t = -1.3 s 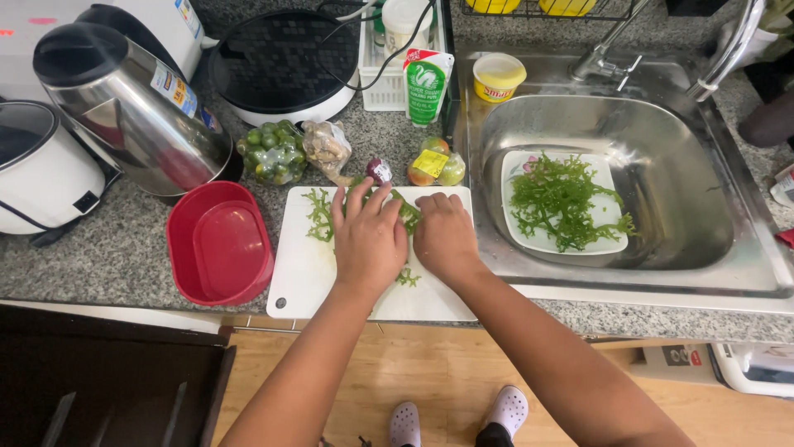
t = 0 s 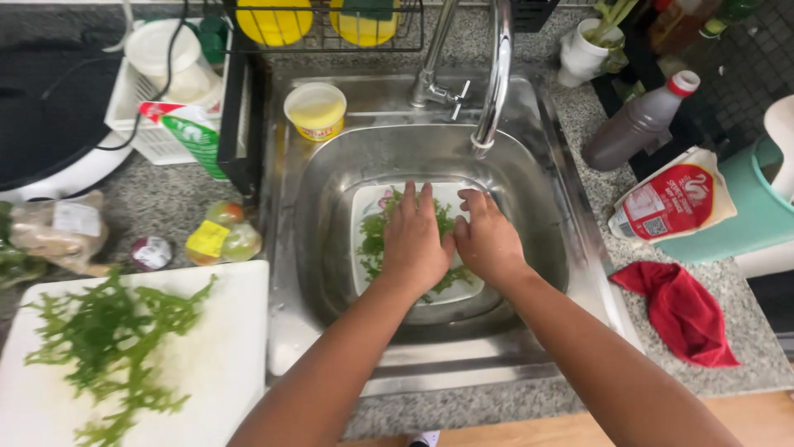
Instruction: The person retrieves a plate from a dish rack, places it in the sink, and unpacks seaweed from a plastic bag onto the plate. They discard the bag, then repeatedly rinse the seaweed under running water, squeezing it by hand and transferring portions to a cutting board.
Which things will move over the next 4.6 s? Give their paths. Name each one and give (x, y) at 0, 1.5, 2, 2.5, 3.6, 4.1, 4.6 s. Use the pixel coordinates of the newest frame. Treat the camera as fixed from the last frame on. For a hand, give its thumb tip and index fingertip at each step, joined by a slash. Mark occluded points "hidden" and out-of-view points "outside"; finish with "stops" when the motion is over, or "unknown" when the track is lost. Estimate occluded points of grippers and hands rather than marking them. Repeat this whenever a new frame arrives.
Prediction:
bunch of green seaweed: (416, 246) (426, 259) (419, 268) (421, 245) (413, 264) (406, 264) (406, 265)
left hand: (451, 237)/(424, 185) (450, 227)/(431, 228) (430, 216)/(416, 224) (405, 203)/(407, 200) (414, 233)/(348, 205) (407, 233)/(347, 208) (404, 234)/(342, 205)
right hand: (464, 222)/(466, 196) (440, 186)/(443, 187) (432, 251)/(430, 232) (439, 188)/(446, 172) (426, 242)/(445, 218) (444, 241)/(470, 207) (446, 246)/(470, 211)

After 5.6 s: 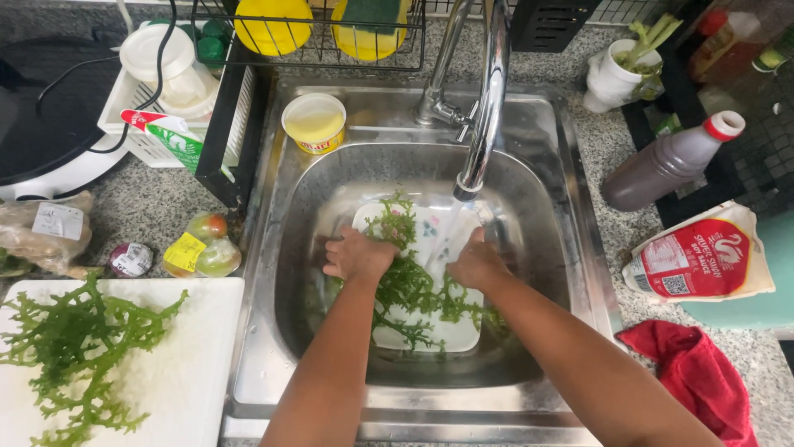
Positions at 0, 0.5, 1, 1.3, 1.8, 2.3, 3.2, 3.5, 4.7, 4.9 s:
bunch of green seaweed: (407, 283) (412, 283) (417, 284) (420, 284) (414, 279) (417, 279) (409, 270) (410, 271) (415, 279) (418, 271)
left hand: (396, 249)/(345, 233) (398, 243)/(347, 233) (395, 250)/(351, 232) (396, 246)/(349, 230) (397, 244)/(346, 231) (394, 245)/(344, 232) (394, 237)/(344, 234) (395, 237)/(345, 236) (363, 227)/(347, 232) (367, 228)/(345, 231)
right hand: (449, 265)/(484, 231) (455, 129)/(467, 110) (507, 130)/(474, 134) (460, 311)/(471, 293) (442, 289)/(451, 277) (466, 326)/(471, 303) (448, 232)/(449, 232) (446, 246)/(443, 246) (429, 258)/(435, 237) (431, 234)/(445, 222)

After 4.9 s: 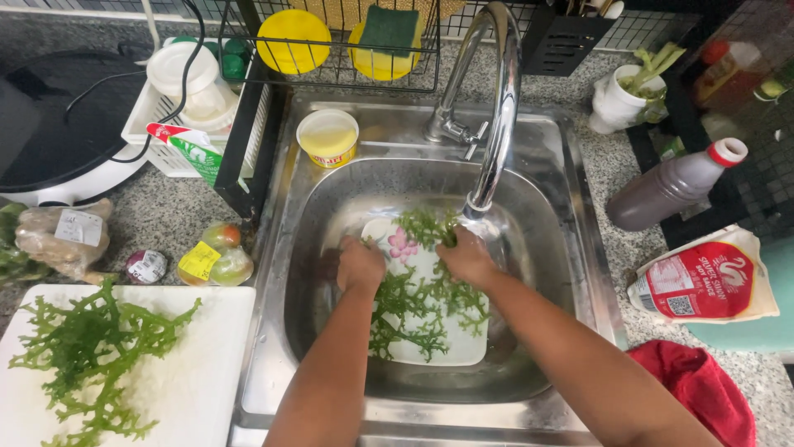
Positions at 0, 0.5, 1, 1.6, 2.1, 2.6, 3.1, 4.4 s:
bunch of green seaweed: (422, 286) (424, 290) (426, 292) (426, 303) (424, 302) (420, 301) (423, 299) (419, 289)
left hand: (372, 242)/(351, 244) (390, 247)/(360, 238) (393, 252)/(360, 240) (370, 254)/(357, 241) (373, 254)/(361, 236) (372, 260)/(360, 246) (415, 250)/(377, 244) (391, 308)/(364, 260)
right hand: (436, 249)/(450, 237) (437, 253)/(446, 239) (448, 257)/(462, 238) (469, 273)/(473, 260) (467, 240)/(474, 227) (439, 284)/(439, 265) (440, 273)/(442, 256) (465, 286)/(468, 263)

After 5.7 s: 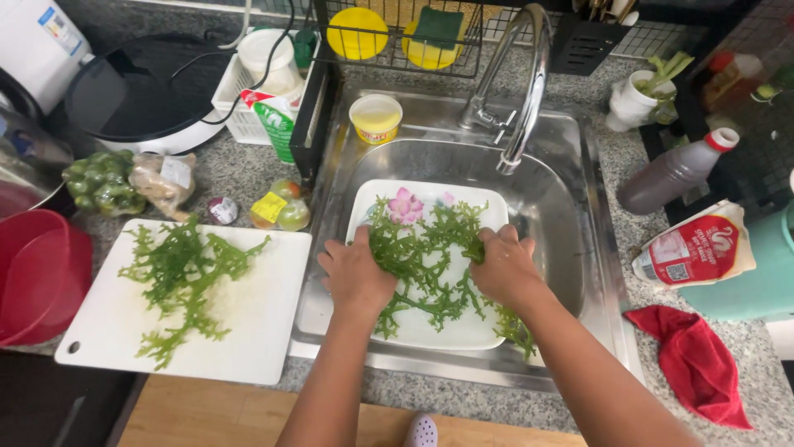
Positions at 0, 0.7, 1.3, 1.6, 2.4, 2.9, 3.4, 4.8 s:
white square plate with pink flower: (428, 263) (423, 277) (439, 271) (437, 272) (414, 296) (402, 317) (392, 325) (392, 333)
bunch of green seaweed: (428, 261) (425, 271) (440, 265) (440, 265) (415, 287) (407, 310) (402, 318) (391, 323)
left hand: (388, 277)/(365, 228) (384, 287)/(367, 240) (400, 275)/(386, 233) (399, 275)/(384, 235) (370, 309)/(357, 258) (356, 336)/(347, 279) (357, 340)/(346, 284) (367, 353)/(373, 293)
right hand: (474, 267)/(481, 238) (472, 276)/(480, 250) (483, 269)/(487, 249) (481, 270)/(485, 249) (464, 298)/(471, 268) (447, 320)/(461, 288) (451, 304)/(471, 278) (401, 346)/(387, 311)

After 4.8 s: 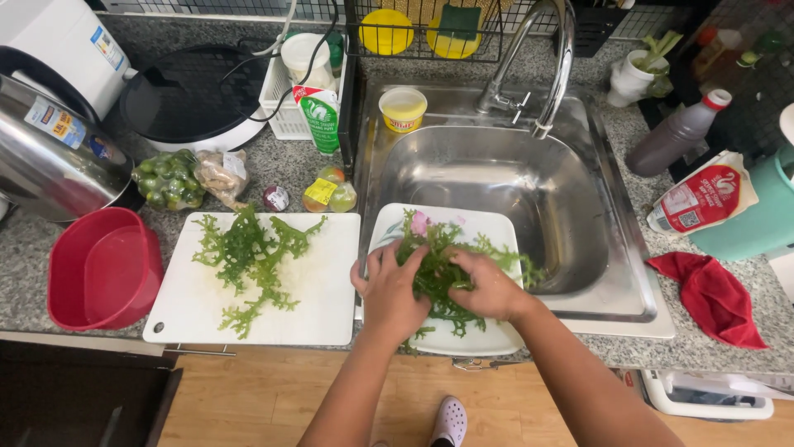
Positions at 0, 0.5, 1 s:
right hand: (453, 293)/(438, 264) (443, 295)/(434, 270) (456, 278)/(450, 249)

